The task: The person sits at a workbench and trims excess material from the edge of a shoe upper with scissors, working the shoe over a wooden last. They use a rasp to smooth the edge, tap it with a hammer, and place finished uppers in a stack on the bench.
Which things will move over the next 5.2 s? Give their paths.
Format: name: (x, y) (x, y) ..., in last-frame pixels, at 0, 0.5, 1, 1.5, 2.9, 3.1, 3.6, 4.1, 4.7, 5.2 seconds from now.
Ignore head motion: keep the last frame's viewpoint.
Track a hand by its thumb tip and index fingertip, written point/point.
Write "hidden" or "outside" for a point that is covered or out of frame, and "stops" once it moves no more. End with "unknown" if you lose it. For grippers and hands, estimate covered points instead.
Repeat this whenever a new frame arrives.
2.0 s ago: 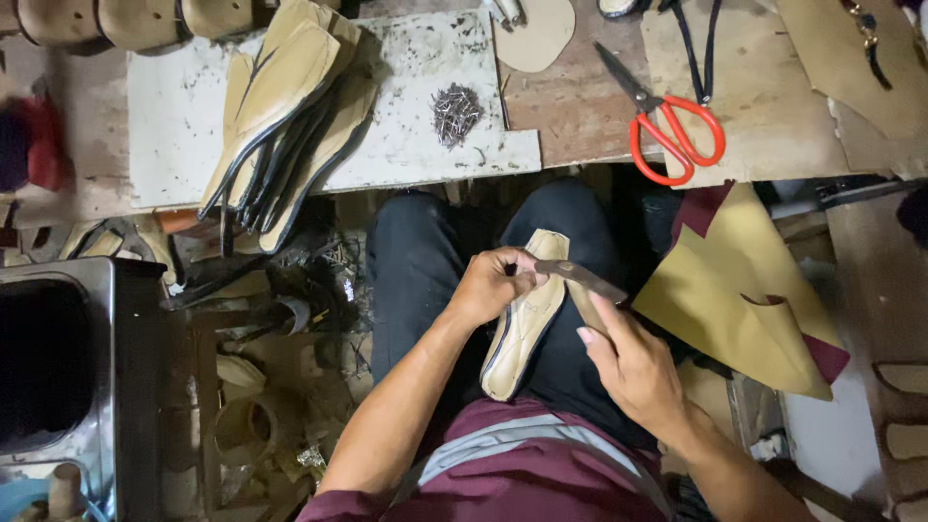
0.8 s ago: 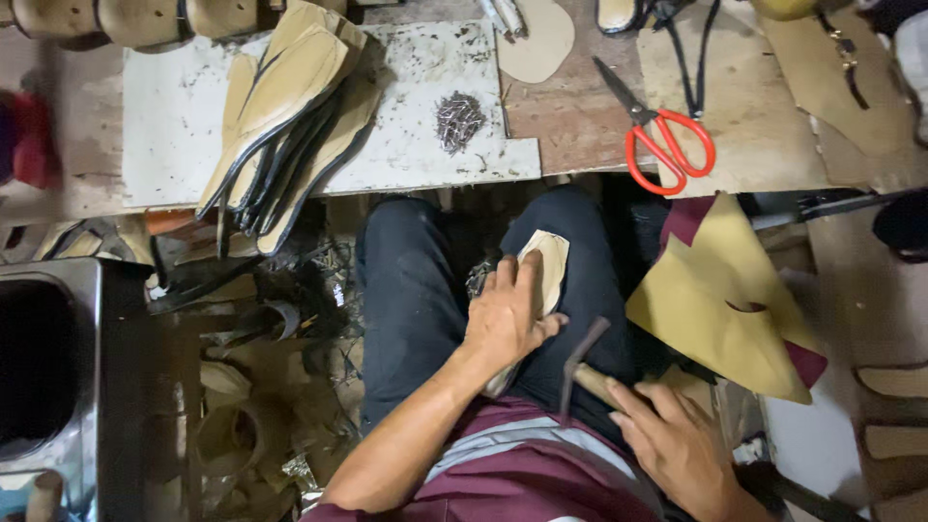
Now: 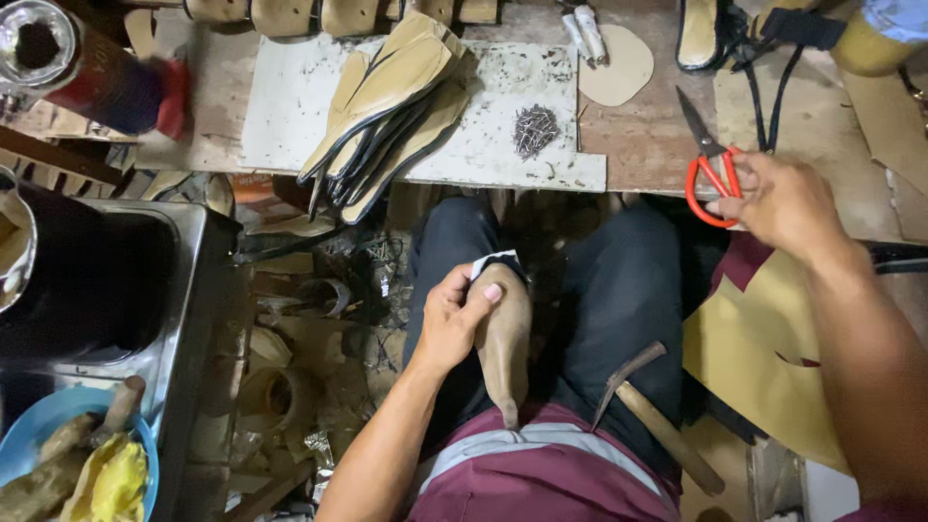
red-handled scissors: (713, 157) (599, 330) (585, 346) (567, 365) (587, 350) (590, 349) (601, 327) (631, 310) (569, 335) (561, 343)
wooden shoe last with tacked-on insole: (502, 336) (501, 343) (501, 331) (511, 362) (522, 392) (516, 390) (510, 415) (453, 305) (426, 265) (425, 287)
left hand: (497, 289)/(497, 273) (476, 268)/(484, 264) (473, 258)/(481, 257) (486, 288)/(496, 277) (520, 334)/(526, 317) (521, 334)/(527, 320) (546, 355)/(553, 302) (550, 369)/(557, 335) (502, 288)/(499, 262) (500, 315)/(497, 283)
right hand: (711, 202)/(729, 153) (586, 361)/(595, 344) (564, 387)/(581, 367) (559, 391)/(580, 375) (575, 377)/(602, 365) (580, 375)/(608, 367) (575, 366)/(583, 354) (587, 333)/(570, 333) (546, 356)/(555, 337) (545, 363)/(568, 343)

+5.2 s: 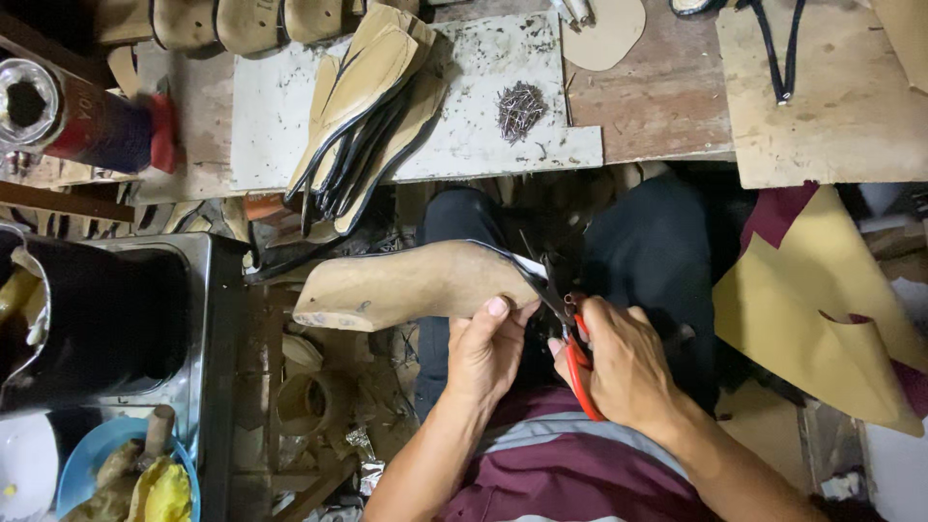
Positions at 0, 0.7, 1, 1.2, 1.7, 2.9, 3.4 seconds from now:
red-handled scissors: (567, 328) (594, 357) (591, 359) (595, 356) (598, 336) (744, 104) (744, 104)
wooden shoe last with tacked-on insole: (420, 284) (394, 327) (403, 334) (407, 330) (406, 284) (559, 383) (592, 376)
left hand: (500, 305)/(496, 271) (512, 352)/(510, 326) (517, 364)/(515, 338) (514, 365)/(509, 339) (477, 311)/(473, 280) (556, 335)/(572, 314) (538, 358)/(540, 310)
right hand: (556, 348)/(578, 324) (585, 374)/(605, 355) (585, 377)/(609, 364) (598, 376)/(617, 368) (577, 357)/(608, 352) (601, 264)/(577, 268) (652, 295)/(632, 288)

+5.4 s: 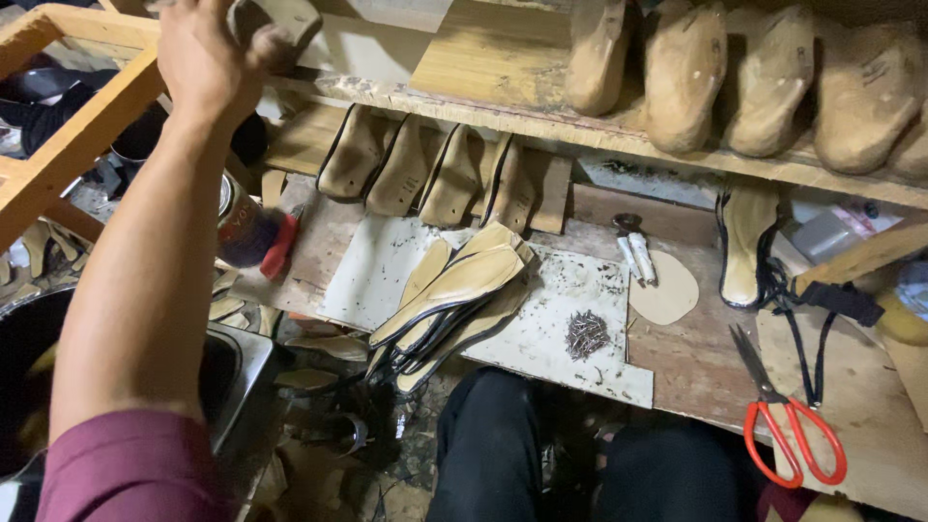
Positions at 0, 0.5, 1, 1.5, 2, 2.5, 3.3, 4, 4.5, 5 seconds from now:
wooden shoe last: (597, 55) (597, 55) (597, 55) (558, 57) (584, 473) (600, 519) outside (596, 520) (588, 513) (582, 510)
tan insole with black edging: (452, 287) (452, 287) (452, 287) (452, 287) (452, 287) (452, 287) (607, 521) (641, 514) (594, 490) (595, 489)
left hand: (287, 28)/outside (279, 50)/outside (490, 83)/(455, 24) (530, 2)/outside (500, 432)/(517, 421) (442, 394)/(435, 377) outside/(536, 494) (538, 521)/(536, 453) (529, 512)/(527, 445) (529, 512)/(526, 442)

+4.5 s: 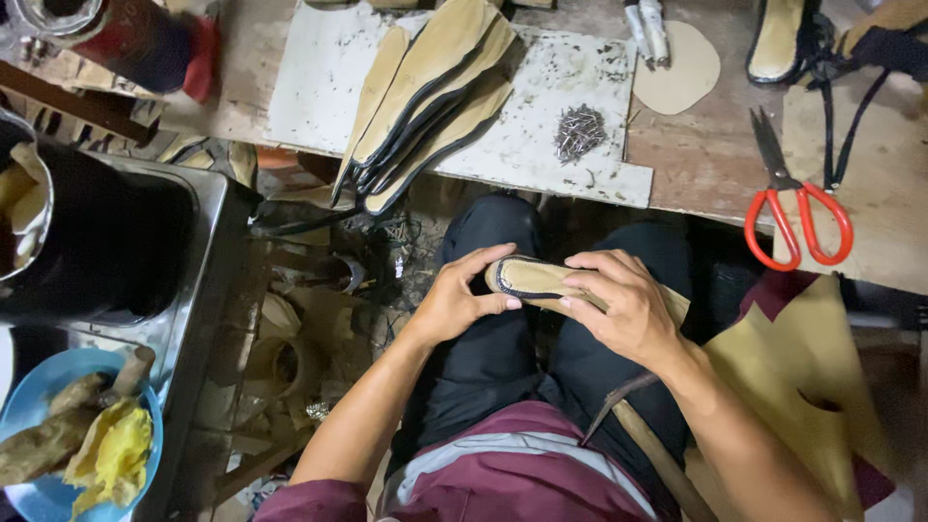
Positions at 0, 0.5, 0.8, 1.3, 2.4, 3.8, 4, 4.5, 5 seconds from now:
wooden shoe last: (574, 304) (569, 303) (553, 297) (561, 303) (562, 312) (552, 315) stops
tan insole with black edging: (583, 287) (581, 285) (599, 285) (601, 290) (580, 297) (554, 346) (549, 351) (556, 354) (561, 350)
left hand: (515, 309)/(513, 249) (515, 308)/(512, 247) (507, 296)/(512, 260) (491, 254)/(506, 253) (530, 302)/(519, 255) (469, 338)/(465, 302) (463, 346)/(461, 307) (466, 345)/(466, 303) (472, 338)/(473, 295)
right hand: (567, 303)/(569, 283) (564, 301)/(566, 280) (588, 299)/(596, 278) (585, 301)/(595, 280) (562, 313)/(563, 287) (637, 373)/(652, 328) (633, 381)/(649, 337) (642, 387)/(656, 344) (648, 377)/(661, 343)

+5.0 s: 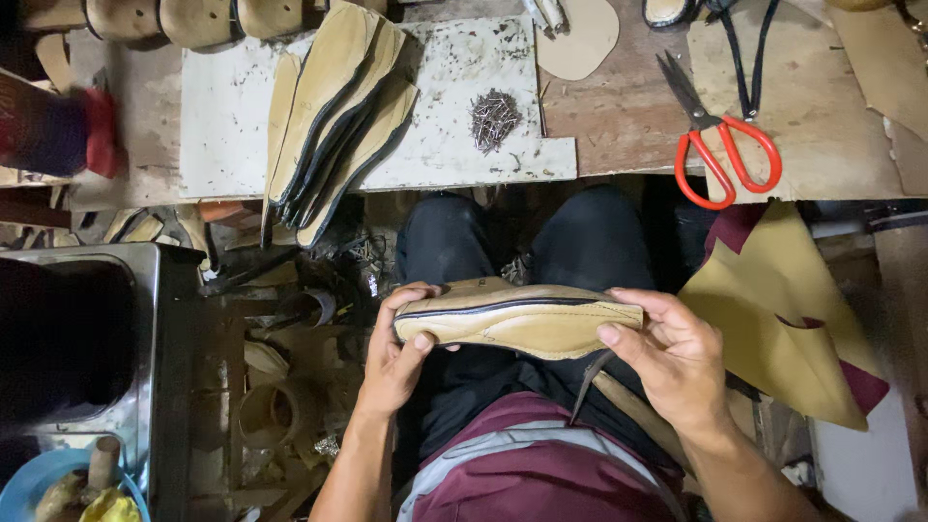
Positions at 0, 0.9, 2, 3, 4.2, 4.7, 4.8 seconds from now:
wooden shoe last: (500, 291) (519, 289) stops
tan insole with black edging: (519, 326) (526, 269) (539, 270) stops
small metal nail: hidden hidden hidden hidden (493, 130) (514, 119) (520, 118)
left hand: (428, 336)/(424, 293) (470, 271)/(461, 248) (473, 264)/(466, 245) stops
right hand: (609, 333)/(615, 296) (530, 290)/(526, 262) (518, 116)/(520, 98) (501, 117)/(497, 97) (488, 131)/(498, 131) (510, 117)/(519, 115) (517, 116)/(521, 117)

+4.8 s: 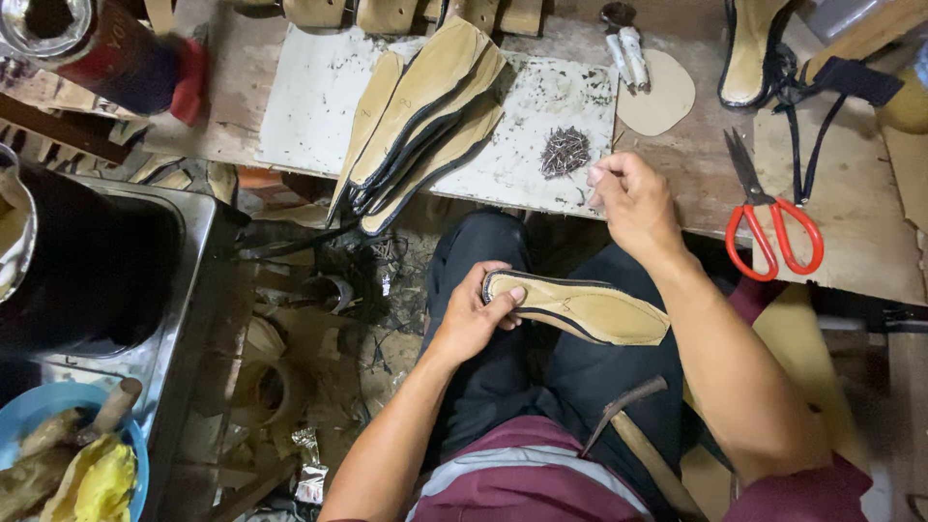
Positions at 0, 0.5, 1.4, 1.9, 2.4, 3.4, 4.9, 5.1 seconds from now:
cobbler's hammer with wooden handle: (647, 451) (647, 451) (647, 451) (647, 451) (647, 451) (647, 451) (541, 330) (579, 361)
tan insole with black edging: (577, 307) (614, 304) (610, 301) (611, 300) (610, 299) (575, 299) stops
small metal nail: (593, 171) (495, 282) (492, 281) (490, 280) (490, 278) hidden hidden hidden
right hand: (592, 169)/(593, 171) (501, 285)/(506, 282) (499, 281)/(503, 285) (499, 280)/(502, 279) (496, 278)/(499, 276) (565, 342)/(567, 325) (553, 368)/(552, 326) (545, 379)/(547, 356)

